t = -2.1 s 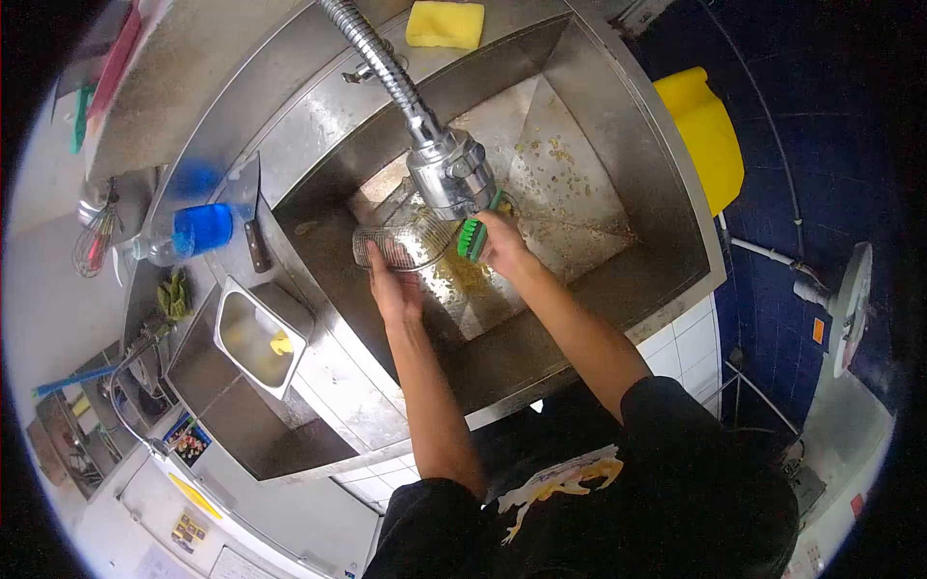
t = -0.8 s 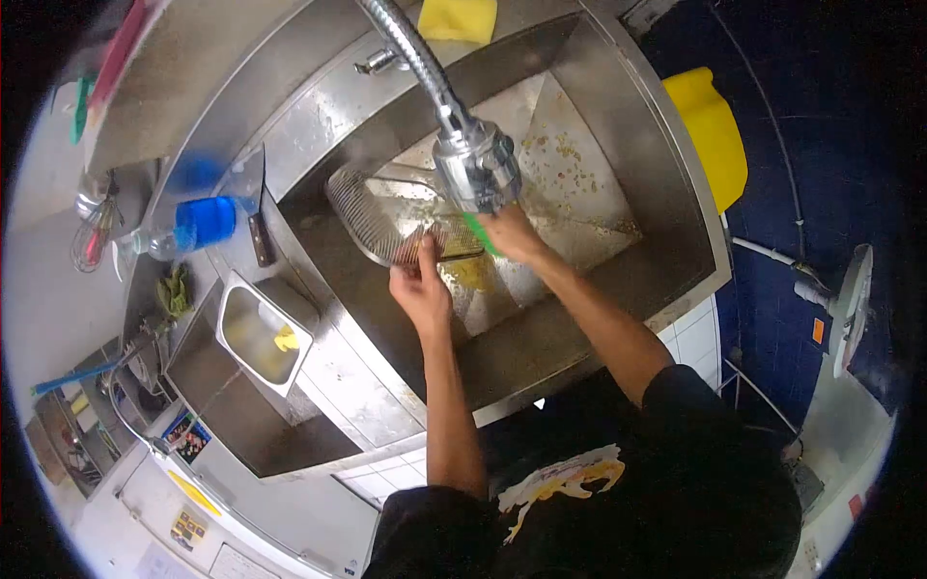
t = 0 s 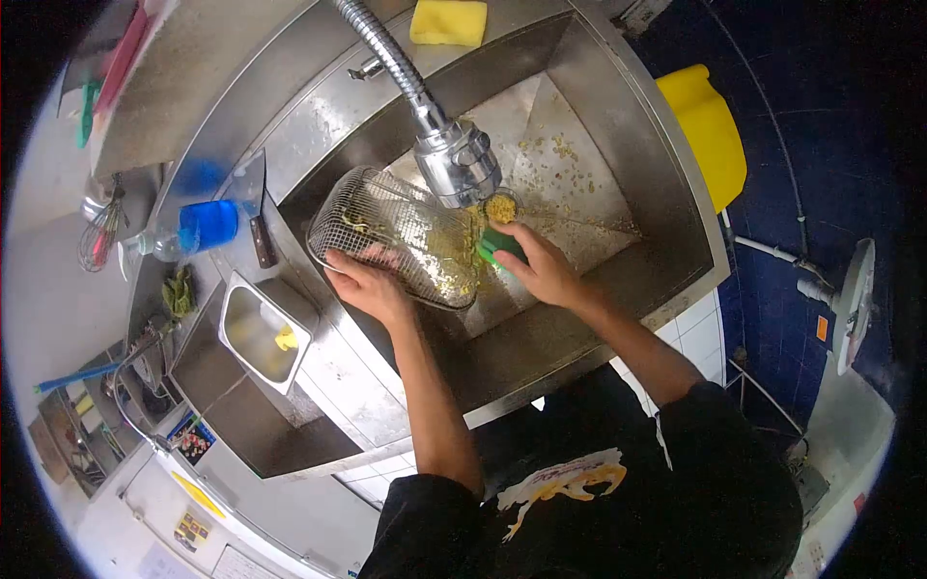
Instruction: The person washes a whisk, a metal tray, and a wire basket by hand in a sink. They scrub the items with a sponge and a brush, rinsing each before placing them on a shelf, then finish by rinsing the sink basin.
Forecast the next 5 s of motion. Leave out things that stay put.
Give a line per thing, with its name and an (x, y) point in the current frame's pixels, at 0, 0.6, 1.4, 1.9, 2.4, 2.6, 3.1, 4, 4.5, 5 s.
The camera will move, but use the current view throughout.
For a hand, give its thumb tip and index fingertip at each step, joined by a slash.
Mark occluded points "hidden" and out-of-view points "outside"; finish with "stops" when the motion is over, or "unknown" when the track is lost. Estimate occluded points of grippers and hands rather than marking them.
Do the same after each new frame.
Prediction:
wire mesh basket: (394, 236) (410, 239) (418, 232) (411, 212) (399, 211) (433, 237) (439, 241) (419, 243) (422, 239) (459, 220)
green scrub brush: (500, 249) (490, 219) (503, 217) (496, 252) (529, 241) (459, 233) (463, 229) (494, 216) (539, 242) (576, 197)
left hand: (332, 250)/(356, 245) (336, 259)/(359, 247) (331, 262)/(352, 245) (358, 236)/(378, 228) (346, 233)/(368, 229) (375, 229)/(397, 238) (385, 215)/(412, 235) (323, 245)/(351, 230) (322, 245)/(346, 222) (335, 251)/(358, 227)
right hand: (490, 260)/(487, 226) (487, 220)/(492, 193) (501, 222)/(514, 190) (484, 277)/(482, 234) (516, 258)/(522, 217) (462, 239)/(466, 196) (456, 232)/(461, 200) (498, 226)/(498, 191) (538, 235)/(545, 203) (570, 202)/(576, 154)

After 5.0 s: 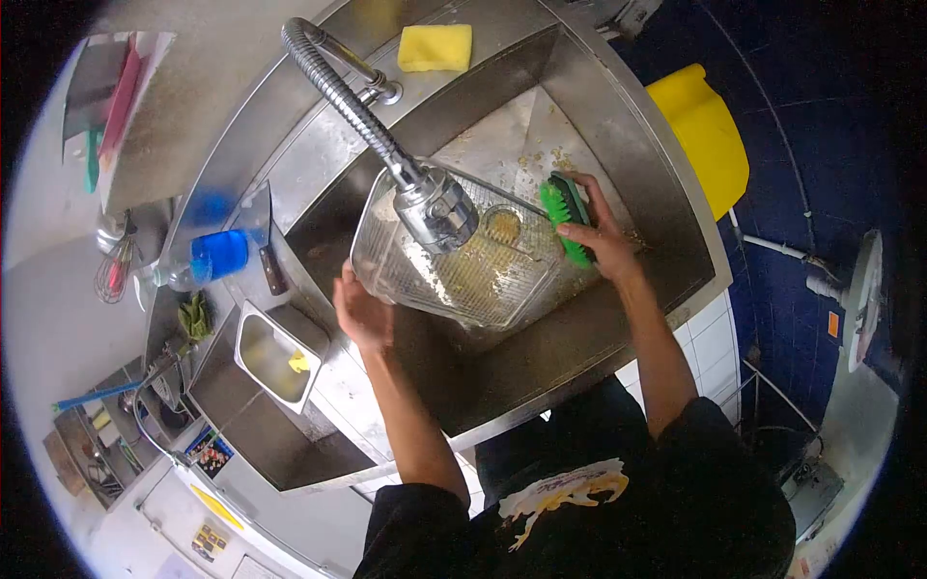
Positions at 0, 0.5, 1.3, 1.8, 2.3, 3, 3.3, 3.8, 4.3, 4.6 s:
wire mesh basket: (456, 246) (450, 256) (450, 268) (477, 283) (469, 288) (474, 277) (466, 295) (442, 286) (446, 285) (439, 314)
green scrub brush: (568, 219) (486, 203) (534, 207) (543, 206) (489, 214) (495, 213) (495, 218) (510, 255) (527, 118) (476, 13)
left hand: (339, 281)/(360, 258) (423, 253)/(422, 264) (394, 316)/(414, 341) (427, 335)/(428, 317) (484, 271)/(464, 276) (488, 296)/(461, 296) (452, 296)/(446, 298) (386, 290)/(401, 285) (438, 290)/(442, 291) (477, 351)/(470, 346)
right hand: (561, 225)/(567, 175) (477, 214)/(487, 177) (540, 178)/(520, 193) (534, 182)/(521, 199) (480, 221)/(500, 182) (478, 188)/(489, 184) (477, 199)/(477, 197) (503, 240)/(505, 224) (519, 119)/(530, 85) (479, 14)/outside

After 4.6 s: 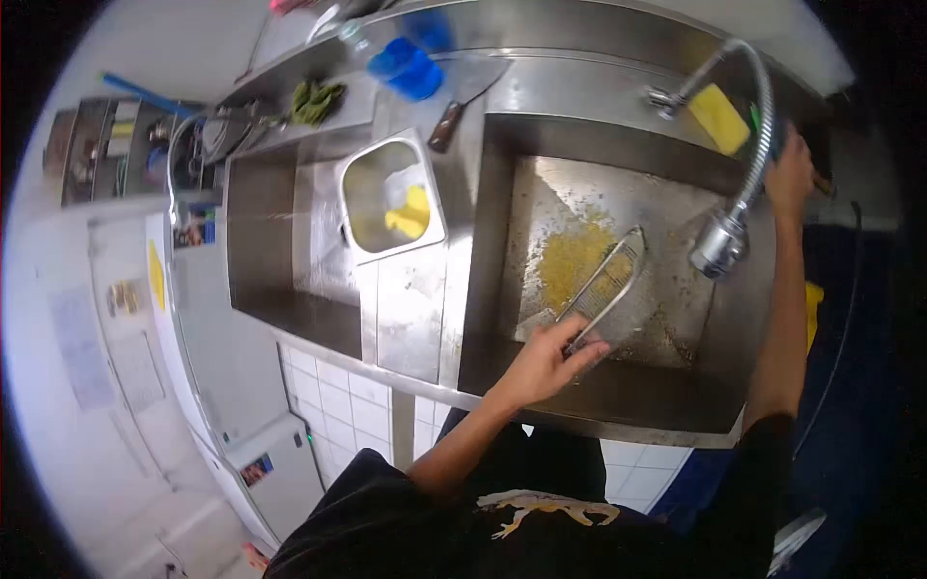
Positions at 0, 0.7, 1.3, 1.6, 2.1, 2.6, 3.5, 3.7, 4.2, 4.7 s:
wire mesh basket: (594, 297) (241, 320) (268, 219) (267, 227) (260, 238) (262, 214) (260, 224) (266, 225) (261, 230) (270, 240)
worn yellow sponge: (410, 213) (397, 225) (393, 169) (257, 213) (258, 187) (262, 246) (274, 231) (275, 229) (311, 178) (305, 193)
left hand: (601, 349)/(593, 340) (216, 324)/(230, 314) (245, 197)/(262, 194) (249, 199)/(262, 195) (250, 207)/(263, 214) (237, 197)/(249, 190) (240, 205)/(256, 218) (248, 207)/(262, 215) (242, 221)/(254, 234) (240, 220)/(250, 222)
right hand: (768, 138)/(788, 125) (370, 208)/(377, 185) (361, 193)/(357, 172) (249, 220)/(245, 204) (256, 195)/(254, 188) (258, 247)/(255, 239) (273, 232)/(273, 225) (271, 239)/(270, 231) (306, 178)/(307, 173) (305, 189)/(299, 185)

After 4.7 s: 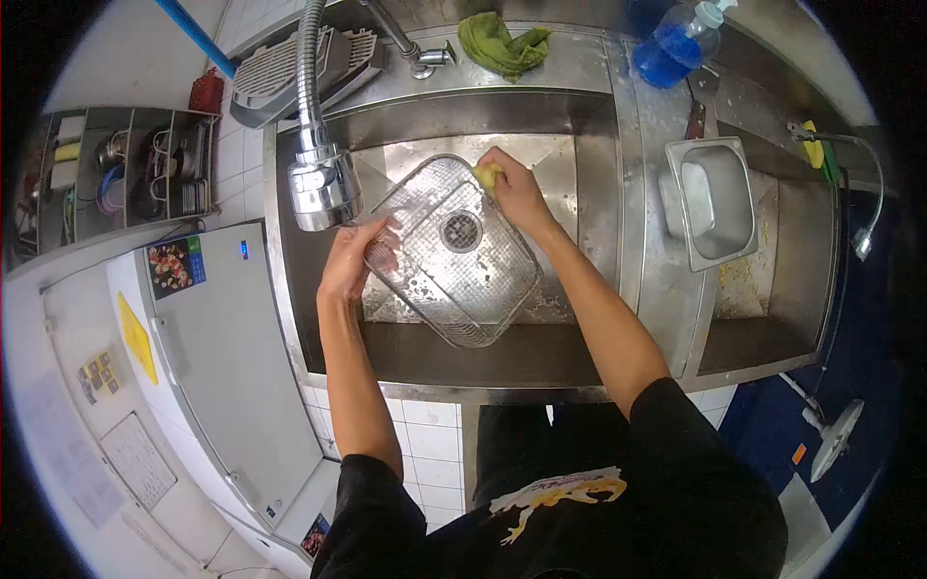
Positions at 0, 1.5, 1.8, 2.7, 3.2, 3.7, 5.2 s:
wire mesh basket: (452, 250) (420, 263) (430, 269) (437, 267) (455, 220) (468, 197) (482, 211)
worn yellow sponge: (487, 175) (453, 248) (444, 225) (443, 230) (444, 243) (698, 182) (413, 195)
left hand: (373, 222)/(392, 224) (356, 191)/(358, 194) (355, 203)/(360, 198) (370, 242)/(384, 237) (387, 252)/(381, 223) (382, 230)/(402, 215) (414, 255)/(388, 214)
right hand: (493, 168)/(480, 161) (449, 230)/(458, 248) (431, 192)/(425, 214) (427, 221)/(425, 223) (437, 268)/(449, 254) (695, 213)/(700, 193) (414, 198)/(413, 191)

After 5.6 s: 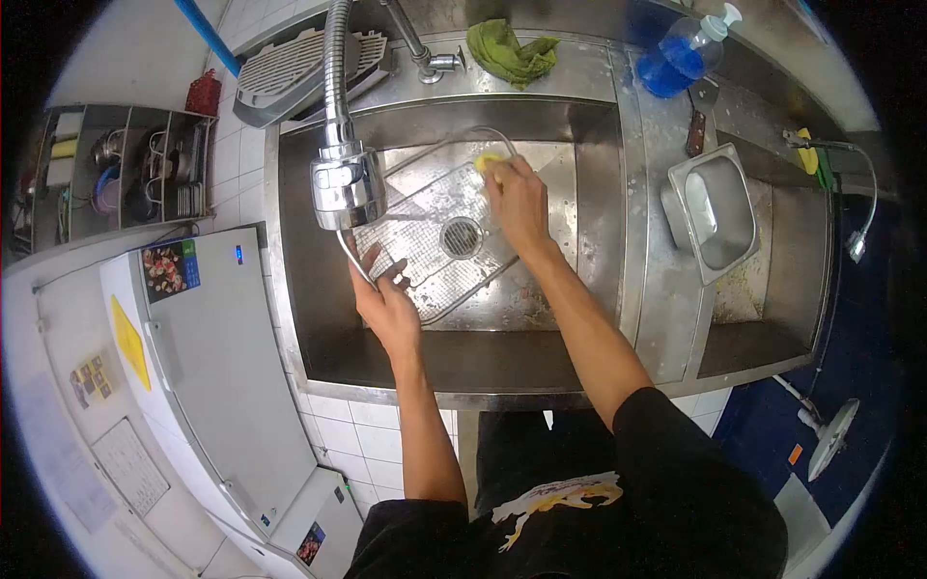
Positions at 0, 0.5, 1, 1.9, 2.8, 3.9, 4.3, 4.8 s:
wire mesh basket: (432, 224) (431, 203) (416, 230) (399, 264) (429, 210) (432, 166) (368, 210) (435, 244)
worn yellow sponge: (490, 162) (434, 230) (479, 195) (480, 144) hidden (693, 205) stops
left hand: (387, 281)/(354, 241) (384, 260)/(348, 227) (365, 283)/(338, 241) (330, 311)/(314, 269) (342, 235)/(333, 217) (406, 260)/(366, 230) (322, 356)/(329, 284) (340, 160)/(382, 126)
right hand: (491, 176)/(489, 169) (438, 239)/(430, 231) (480, 211)/(476, 207) (483, 148)/(469, 141) (517, 161)/(530, 173) (446, 210)/(444, 207) (399, 182)/(388, 201) (494, 216)/(488, 200)

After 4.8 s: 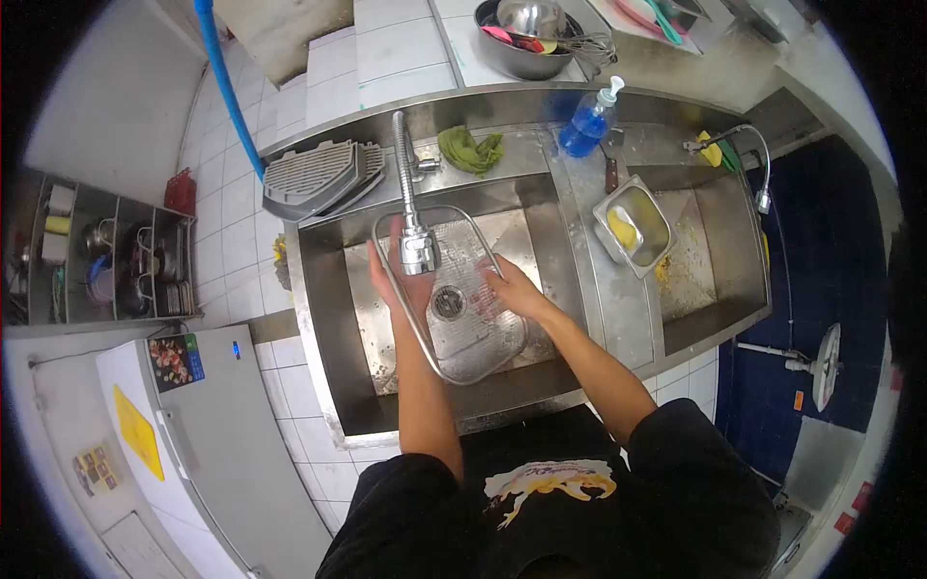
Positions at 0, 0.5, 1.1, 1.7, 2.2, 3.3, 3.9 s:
wire mesh basket: (449, 294) (473, 275) (406, 290) (401, 324) (442, 328) (805, 234) (844, 186)
small rectangular steel pan: (633, 226) (633, 226) (633, 226) (633, 226) (648, 213) (666, 136) (666, 136)
left hand: (380, 242)/(400, 217) (438, 238)/(459, 218) (390, 320)/(367, 298) (373, 374)/(347, 336) (426, 366)/(403, 346) (800, 206)/(763, 184) unknown
right hand: (485, 268)/(477, 259) (512, 262)/(510, 255) (443, 239)/(429, 251) (522, 292)/(523, 277) (661, 235)/(657, 242) (814, 271)/(807, 274) (856, 246)/(859, 239)

